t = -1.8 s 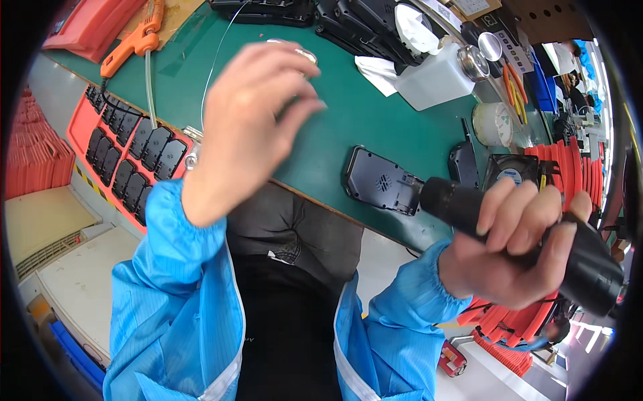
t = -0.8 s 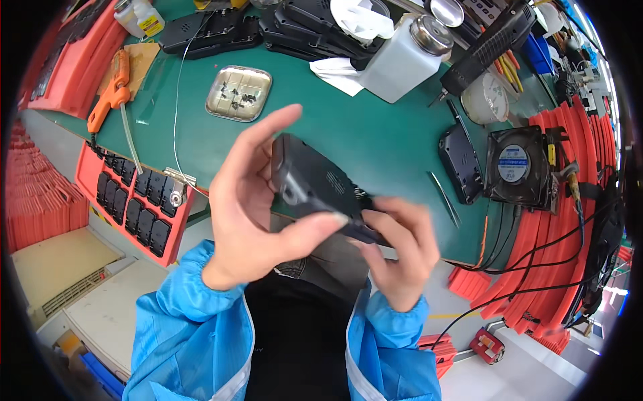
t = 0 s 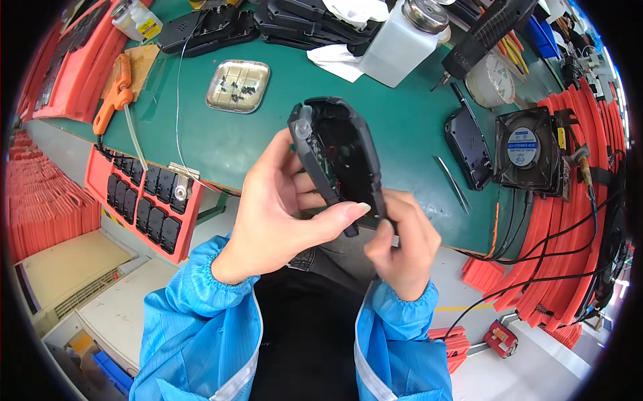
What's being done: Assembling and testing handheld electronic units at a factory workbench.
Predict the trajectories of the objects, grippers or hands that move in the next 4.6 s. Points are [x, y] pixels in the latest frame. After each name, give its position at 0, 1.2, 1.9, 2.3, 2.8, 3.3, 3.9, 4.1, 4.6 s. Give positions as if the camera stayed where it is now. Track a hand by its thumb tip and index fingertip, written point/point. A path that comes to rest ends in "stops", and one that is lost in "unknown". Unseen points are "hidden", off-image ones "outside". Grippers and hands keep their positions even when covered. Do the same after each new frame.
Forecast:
black electric screwdriver: [487, 35] [487, 35] [425, 164] [229, 140] [228, 131] [263, 124] [234, 135] [243, 156] [363, 154]
black casing back cover: [354, 155] [361, 126] stops
black casing front half with display: [316, 170] [355, 173] stops
green circuit board: [323, 162] [344, 170] stops
left hand: [360, 211]/[328, 129] [331, 200]/[330, 139] [336, 199]/[331, 142] [339, 200]/[333, 143] [339, 201]/[333, 143] [338, 202]/[333, 145] [336, 192]/[327, 144] [331, 181]/[322, 150] [266, 120]/[256, 97]
right hand: [372, 218]/[374, 197] [526, 55]/[540, 57] unknown

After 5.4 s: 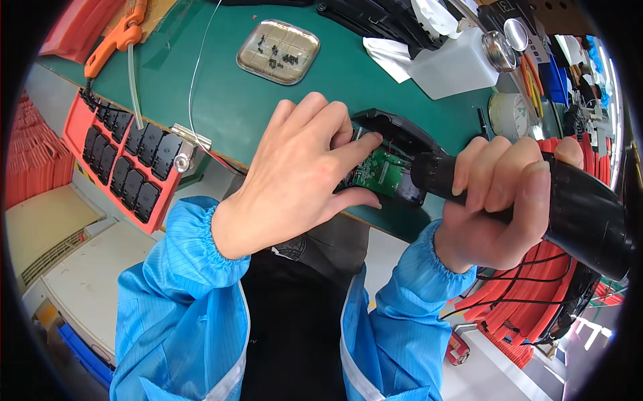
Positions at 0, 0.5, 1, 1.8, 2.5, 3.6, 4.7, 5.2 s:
black electric screwdriver: [522, 195] [519, 194] [516, 197] [512, 243] [504, 243] [520, 238] [519, 199] [519, 202]
left hand: [357, 202]/[374, 139] [357, 202]/[374, 141] [358, 198]/[373, 141] [293, 89]/[295, 64] [358, 200]/[378, 142] [350, 167]/[359, 141] [361, 205]/[392, 176] [364, 201]/[393, 174]
right hand: [548, 182]/[564, 103] [521, 157]/[542, 120] [550, 168]/[559, 124] [551, 248]/[570, 188] [514, 240]/[557, 159] [582, 257]/[591, 204] [552, 181]/[563, 130] [537, 163]/[560, 132]

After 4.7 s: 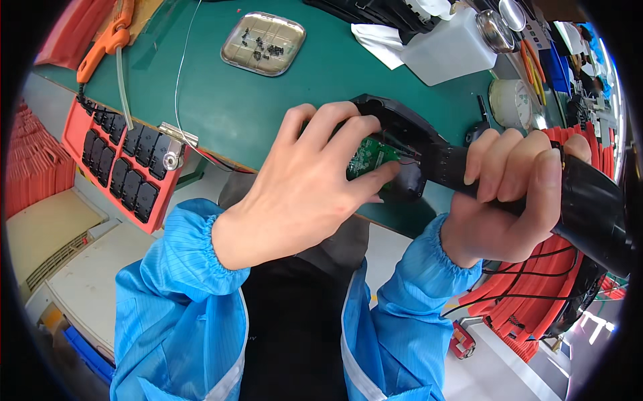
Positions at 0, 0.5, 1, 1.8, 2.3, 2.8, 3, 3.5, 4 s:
black electric screwdriver: [522, 190] [523, 193] [528, 242] [516, 255] [508, 258] [511, 267] [517, 275] [568, 146] [576, 70]
left hand: [356, 199]/[387, 167] [359, 194]/[388, 165] [364, 187]/[374, 163] [341, 190]/[377, 167] [329, 188]/[374, 168] [335, 188]/[374, 167] [355, 202]/[377, 177] [259, 69]/[262, 45] [311, 203]/[346, 174]
right hand: [559, 170]/[568, 113] [542, 149]/[566, 115] [590, 264]/[611, 194] [533, 247]/[566, 196] [522, 239]/[563, 187] [527, 235]/[569, 187] [551, 272]/[587, 213] [568, 103]/[584, 97] [422, 189]/[436, 166]

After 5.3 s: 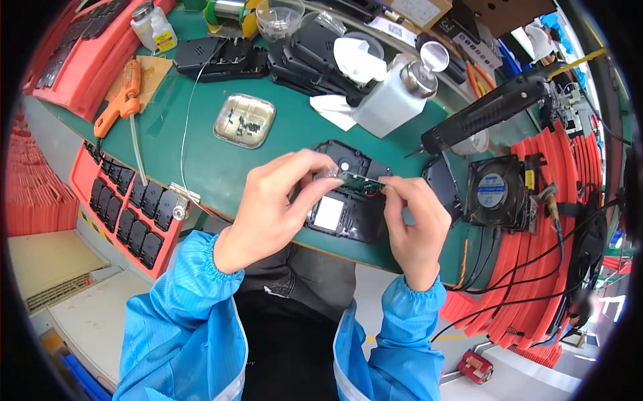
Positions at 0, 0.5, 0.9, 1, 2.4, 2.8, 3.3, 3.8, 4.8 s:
green circuit board: [358, 181] [353, 178] [355, 178] [354, 180] [352, 174] [354, 168] [344, 162] stops
white wiping cloth: [359, 61] [353, 52] [361, 50] [363, 79] [450, 101] [430, 85] [349, 183] [350, 170] [348, 182]
left hand: [327, 184]/[332, 167] [333, 184]/[331, 171] [335, 185]/[331, 172] [336, 186]/[332, 172] [329, 178]/[324, 166] [331, 167]/[330, 160] [329, 167]/[325, 164] unknown
right hand: [391, 191]/[387, 180] [350, 70]/[358, 68] [361, 50]/[377, 59] [426, 71]/[415, 90] [434, 88]/[453, 81] [439, 105]/[437, 83] [351, 210]/[349, 181] [350, 204]/[352, 169] [348, 217]/[343, 185]

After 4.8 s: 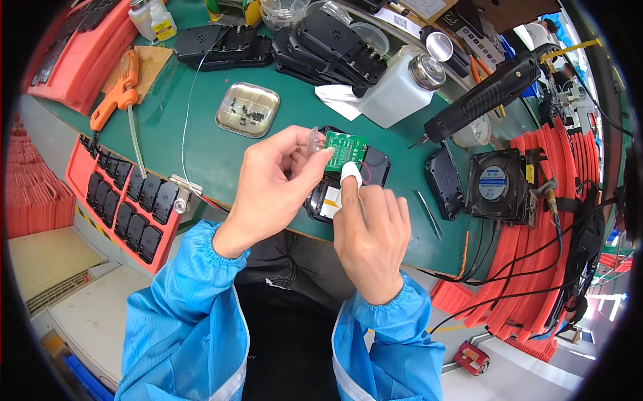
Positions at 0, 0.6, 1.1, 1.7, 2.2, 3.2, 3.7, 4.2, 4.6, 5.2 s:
black casing front half with display: [334, 203] [334, 203] [334, 203] [334, 203] [334, 203] [334, 203] [354, 210] [352, 208] stops
green circuit board: [345, 152] [346, 151] [346, 148] [349, 152] [359, 164] [362, 177] [342, 210] [338, 205] stops
white wiping cloth: [351, 174] [356, 160] [410, 126] [374, 75] stops
left hand: [322, 157]/[320, 151] [327, 159]/[322, 153] [328, 151]/[324, 149] [331, 157]/[325, 148] [331, 161]/[334, 145] [341, 185]/[357, 157] [310, 228]/[339, 205] [307, 224]/[337, 202] [308, 219]/[337, 199] [303, 213]/[319, 177]
right hand: [351, 210]/[348, 177] [357, 193]/[354, 158] [413, 129]/[422, 105] [399, 51]/[409, 47] [383, 164]/[382, 160] [375, 227]/[398, 211] [355, 236]/[377, 215] [356, 239]/[359, 209] stops

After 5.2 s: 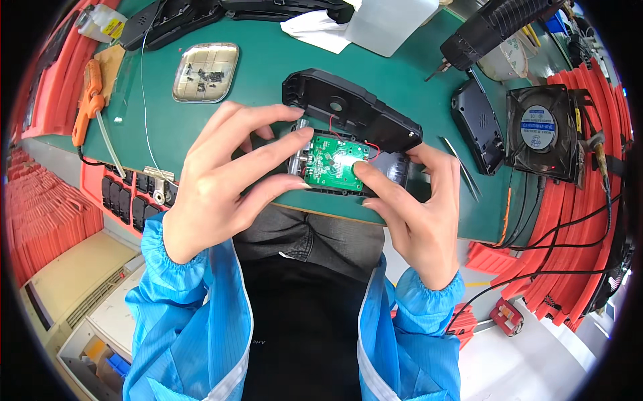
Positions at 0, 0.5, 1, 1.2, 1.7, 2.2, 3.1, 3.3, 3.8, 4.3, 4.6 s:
black electric screwdriver: [497, 24] [497, 24] [497, 24] [497, 24] [497, 24] [497, 24] [497, 24] [497, 24] [497, 24] [497, 24] [570, 78]
left hand: [292, 182]/[304, 134] [295, 189]/[308, 135] [307, 201]/[332, 157] [309, 198]/[335, 155] [292, 182]/[307, 125] [317, 206]/[341, 153] [303, 186]/[308, 123] [298, 193]/[306, 128] [320, 206]/[341, 162] [320, 197]/[342, 164] [326, 196]/[344, 166]
right hand: [371, 205]/[362, 166] [372, 205]/[364, 168] [372, 203]/[363, 167] [373, 200]/[359, 167] [372, 202]/[359, 166] [374, 198]/[359, 164] [379, 198]/[365, 165] [378, 199]/[364, 167] [373, 198]/[362, 165] [536, 16]/[544, 24] unknown

